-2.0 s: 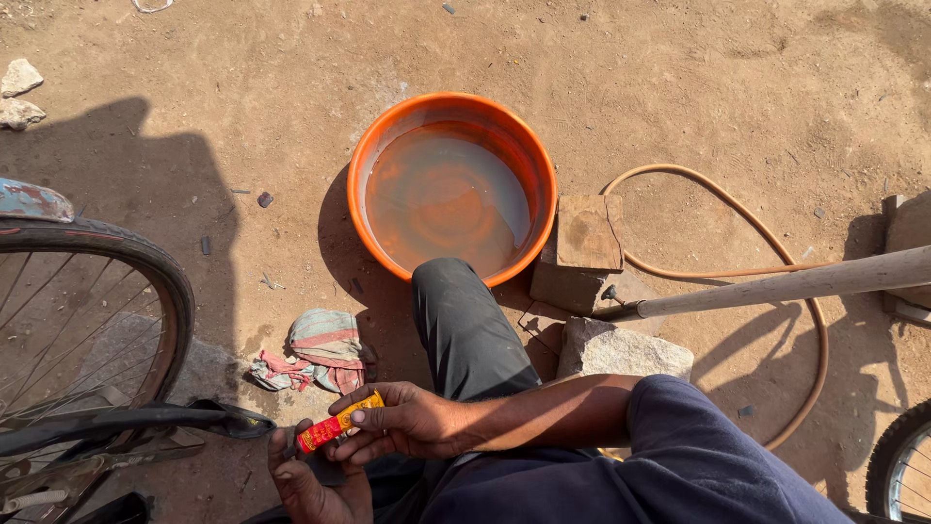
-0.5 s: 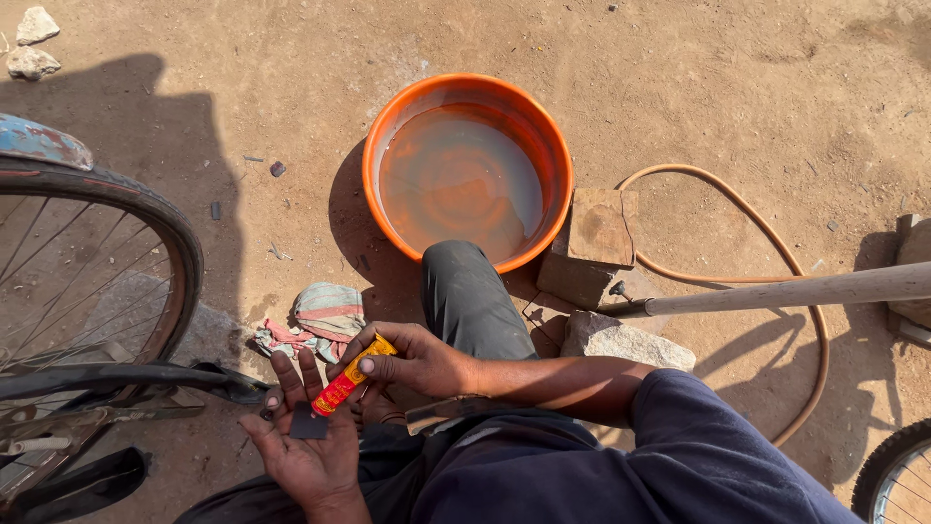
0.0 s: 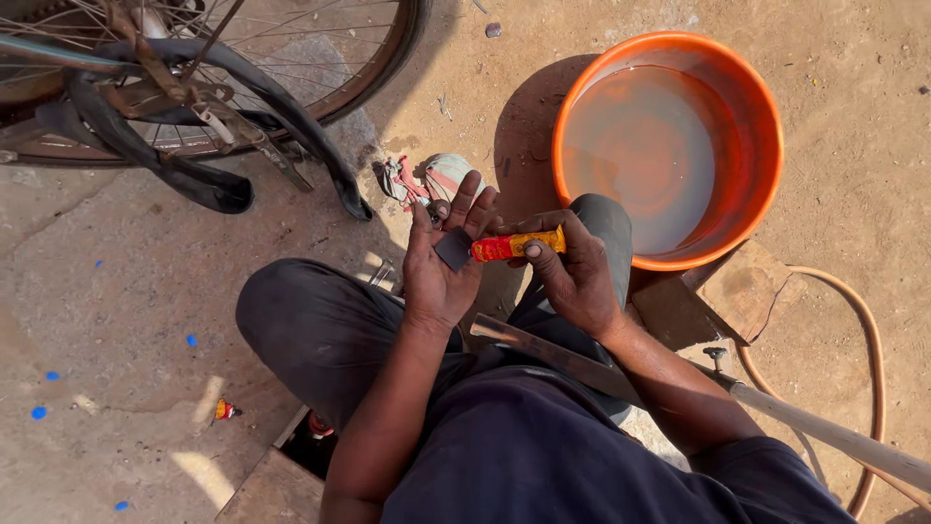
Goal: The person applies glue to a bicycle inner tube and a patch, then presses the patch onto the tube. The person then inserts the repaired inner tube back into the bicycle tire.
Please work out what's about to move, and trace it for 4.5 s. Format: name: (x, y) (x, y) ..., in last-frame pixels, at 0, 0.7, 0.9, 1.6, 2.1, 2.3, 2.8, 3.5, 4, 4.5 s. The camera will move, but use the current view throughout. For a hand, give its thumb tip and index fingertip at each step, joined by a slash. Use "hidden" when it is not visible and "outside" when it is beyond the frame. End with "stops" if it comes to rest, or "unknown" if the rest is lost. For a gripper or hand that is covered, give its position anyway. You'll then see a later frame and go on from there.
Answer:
red and yellow glue tube: (516, 246) (499, 257) (490, 253) (508, 230) (519, 221) (518, 220) outside (635, 189) hidden hidden
small black rubber patch: (454, 249) (458, 246) (461, 249) (469, 259) (481, 257) (476, 254) (392, 275) (268, 376) (366, 316) (404, 290)
left hand: (411, 207)/(444, 214) (417, 207)/(453, 207) (424, 209)/(478, 197) (436, 227)/(456, 213) (449, 236)/(463, 204) (455, 222)/(459, 205) (286, 266)/(341, 182) (143, 414)/(162, 311) (261, 306)/(330, 214) (303, 266)/(377, 177)
right hand: (529, 245)/(523, 230) (500, 259)/(507, 241) (491, 258)/(500, 238) (526, 232)/(521, 216) (544, 212)/(524, 210) (543, 210)/(524, 209) outside (640, 108)/(621, 115) (422, 271)/(417, 257) (451, 343)/(473, 331)

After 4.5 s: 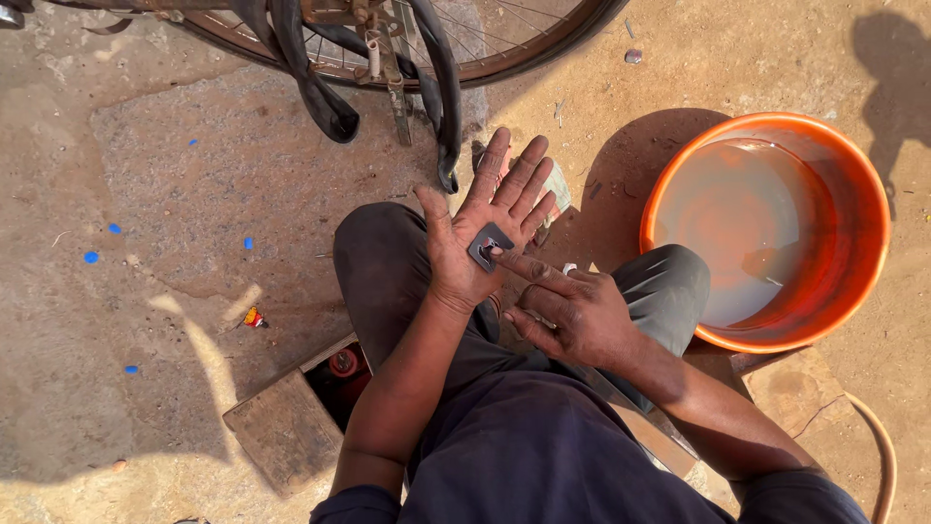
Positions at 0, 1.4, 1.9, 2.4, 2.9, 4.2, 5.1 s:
red and yellow glue tube: hidden hidden hidden hidden (574, 354) (645, 338) (531, 228)
small black rubber patch: (490, 247) (513, 259) (520, 264) (517, 270) (542, 277) hidden hidden
black bicycle inner tube: (445, 80) (445, 80) (445, 80) (445, 80) (445, 80) (419, 54) (445, 114)
left hand: (413, 189)/(505, 134) (443, 183)/(549, 154) (456, 189)/(558, 167) (454, 193)/(550, 169) (496, 203)/(582, 194) (461, 99)/(431, 99) (435, 135)/(455, 155)
right hand: (513, 314)/(538, 311) (514, 361)/(546, 327) (517, 368)/(540, 334) (522, 344)/(559, 327) (536, 368)/(571, 363) (663, 285)/(629, 296) (493, 205)/(497, 163)

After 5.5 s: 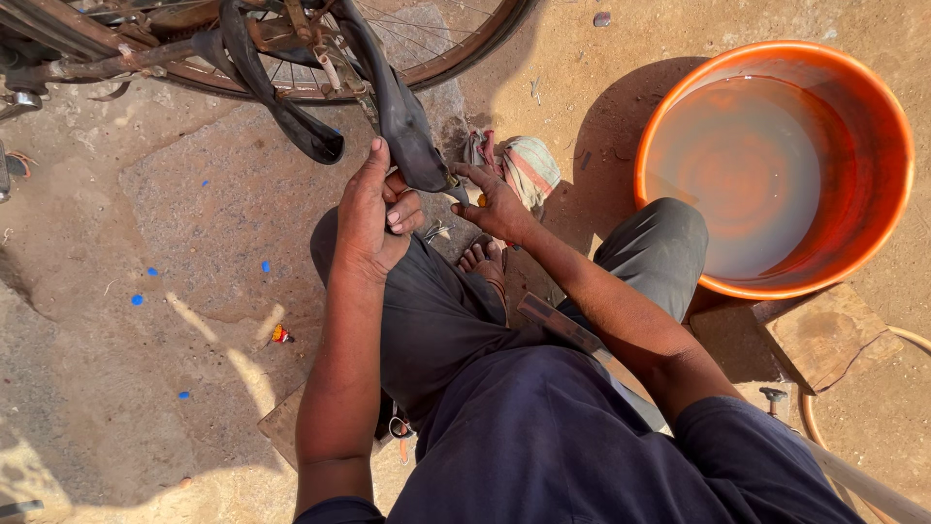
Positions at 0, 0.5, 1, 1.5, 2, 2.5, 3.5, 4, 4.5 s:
red and yellow glue tube: (483, 202) (519, 195) (527, 190) hidden hidden hidden (585, 319) (651, 332) (613, 282)
black bicycle inner tube: (407, 131) (400, 152) (469, 154) (472, 210) (410, 229) (382, 232) (433, 212) (449, 207) (464, 209)
long wooden sanding stick: (589, 346) (589, 346) (589, 346) (589, 346) (589, 346) (589, 346) (604, 348) (617, 352) (607, 232)
left hand: (372, 139)/(407, 161) (353, 136)/(362, 141) (474, 190)/(468, 162) (463, 259)/(456, 238) (393, 292)/(388, 278) (355, 298)/(343, 280) (417, 289)/(417, 267) (436, 284)/(432, 245) (450, 280)/(448, 248)
right hand: (453, 210)/(454, 164) (495, 191)/(487, 158) (499, 181)/(489, 148) (492, 192)/(482, 165) (447, 207)/(438, 181) (457, 217)/(454, 186) (566, 337)/(556, 293) (567, 348)/(546, 302) (611, 196)/(582, 179)

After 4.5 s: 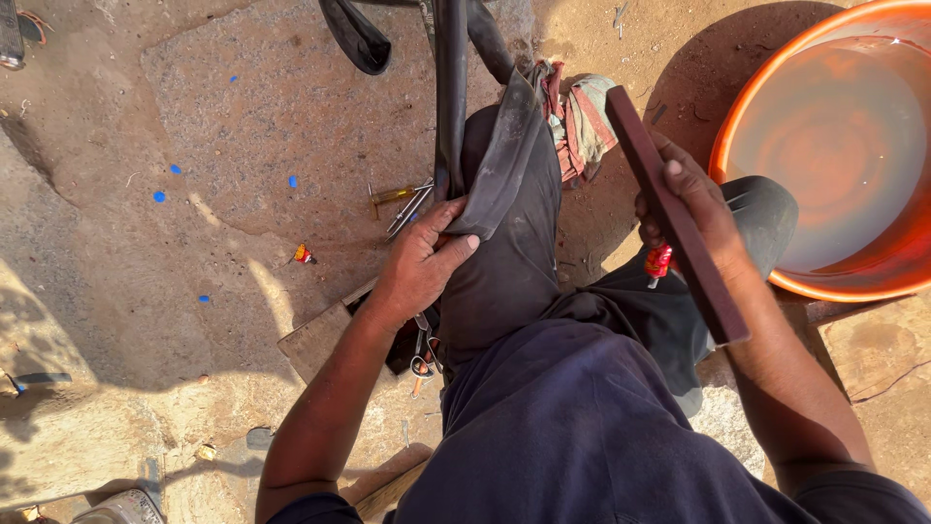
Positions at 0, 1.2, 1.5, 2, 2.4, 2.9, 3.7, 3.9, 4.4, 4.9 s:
red and yellow glue tube: (659, 259) (593, 108) (533, 158) (532, 164) (527, 177) (534, 158) (554, 176) (543, 120) stops
black bicycle inner tube: (503, 160) (509, 153) (448, 154) (448, 156) (442, 157) (444, 161) (486, 195) (482, 200) (478, 193) (481, 186)
long wooden sanding stick: (676, 215) (536, 123) (493, 153) (494, 158) (493, 166) (499, 160) (516, 165) (511, 131) (511, 126) (515, 114)
left hand: (478, 238)/(478, 200) (493, 243)/(495, 192) (490, 243)/(496, 202) (489, 239)/(494, 206) (493, 238)/(490, 187) (488, 246)/(489, 185) (475, 240)/(482, 180) (477, 245)/(482, 194) (462, 232)/(468, 208) (460, 233)/(473, 222)
right hand: (677, 161)/(643, 135) (551, 74)/(609, 9) (497, 136)/(533, 68) (498, 141)/(533, 74) (493, 149)/(517, 81) (501, 132)/(529, 65) (525, 150)/(556, 87) (513, 92)/(538, 39) (506, 98)/(543, 35) (517, 96)/(557, 28)

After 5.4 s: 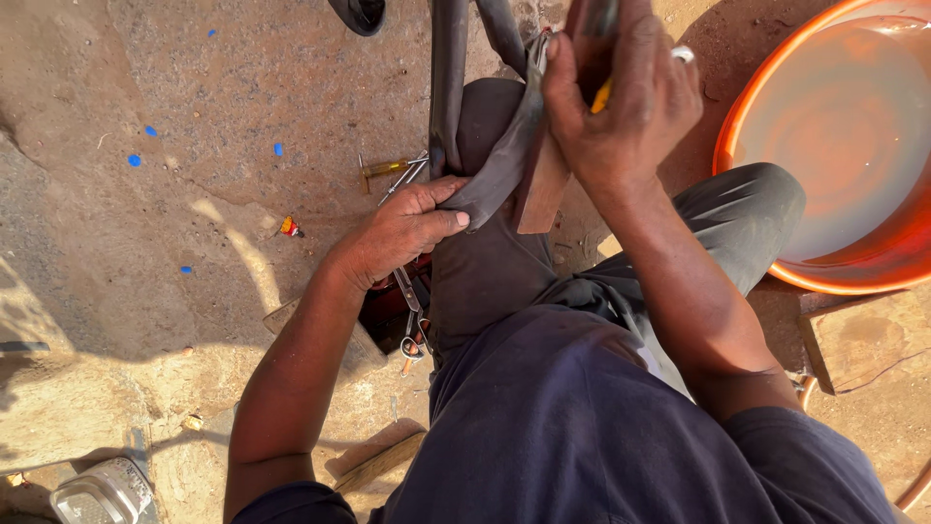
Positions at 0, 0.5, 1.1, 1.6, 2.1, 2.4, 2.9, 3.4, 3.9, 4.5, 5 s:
red and yellow glue tube: (601, 96) (625, 100) (630, 146) (622, 219) (631, 202) (665, 214) (667, 184) (646, 184) (594, 196) (525, 201) (497, 210)
black bicycle inner tube: (506, 160) (508, 150) (478, 147) stops
long wooden sanding stick: (570, 84) (587, 100) (319, 169) (376, 275) (396, 250) (396, 250) (396, 250) (396, 250) (396, 250) hidden hidden
left hand: (468, 216)/(474, 184) (456, 216)/(466, 173) (414, 248)/(389, 190) (410, 282)/(390, 275) (686, 428)/(728, 399) (738, 470)/(772, 483) (895, 431)/outside (578, 189)/(572, 160) (540, 190)/(508, 176) (406, 165)/(395, 172) (411, 174)/(402, 180)
right hand: (577, 65)/outside (584, 66)/outside (568, 132)/(632, 32) (637, 148)/(625, 141) (632, 174)/(639, 163) (681, 184)/(665, 181) (685, 182)/(677, 162) (674, 209)/(677, 169) (629, 198)/(616, 166) (543, 204)/(551, 175) (495, 230)/(506, 193)

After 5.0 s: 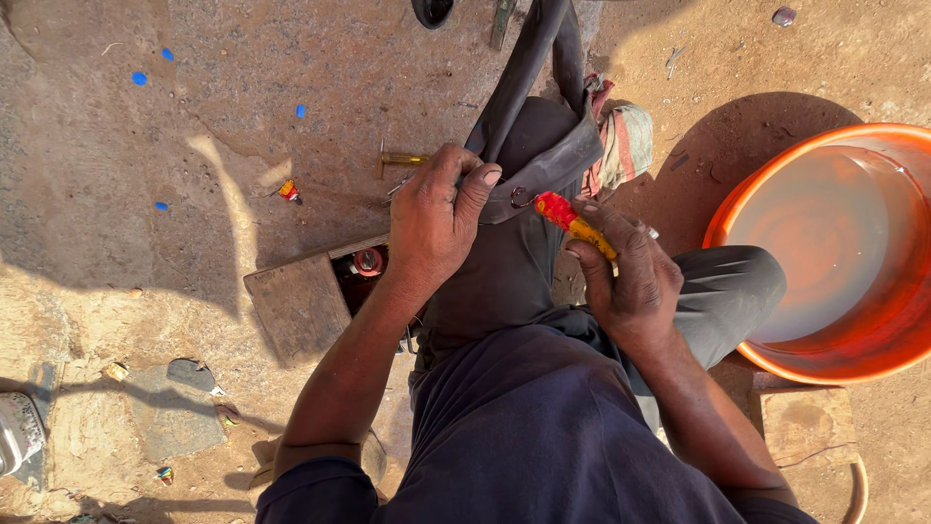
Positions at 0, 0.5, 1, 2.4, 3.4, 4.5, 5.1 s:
red and yellow glue tube: (573, 224) (577, 224) (540, 213) (590, 224) (563, 236) (579, 217) (589, 227)
right hand: (563, 244)/(590, 211) (570, 239)/(599, 207) (539, 232)/(562, 198) (589, 230)/(612, 214) (565, 245)/(584, 226) (580, 223)/(600, 208) (589, 233)/(608, 223)

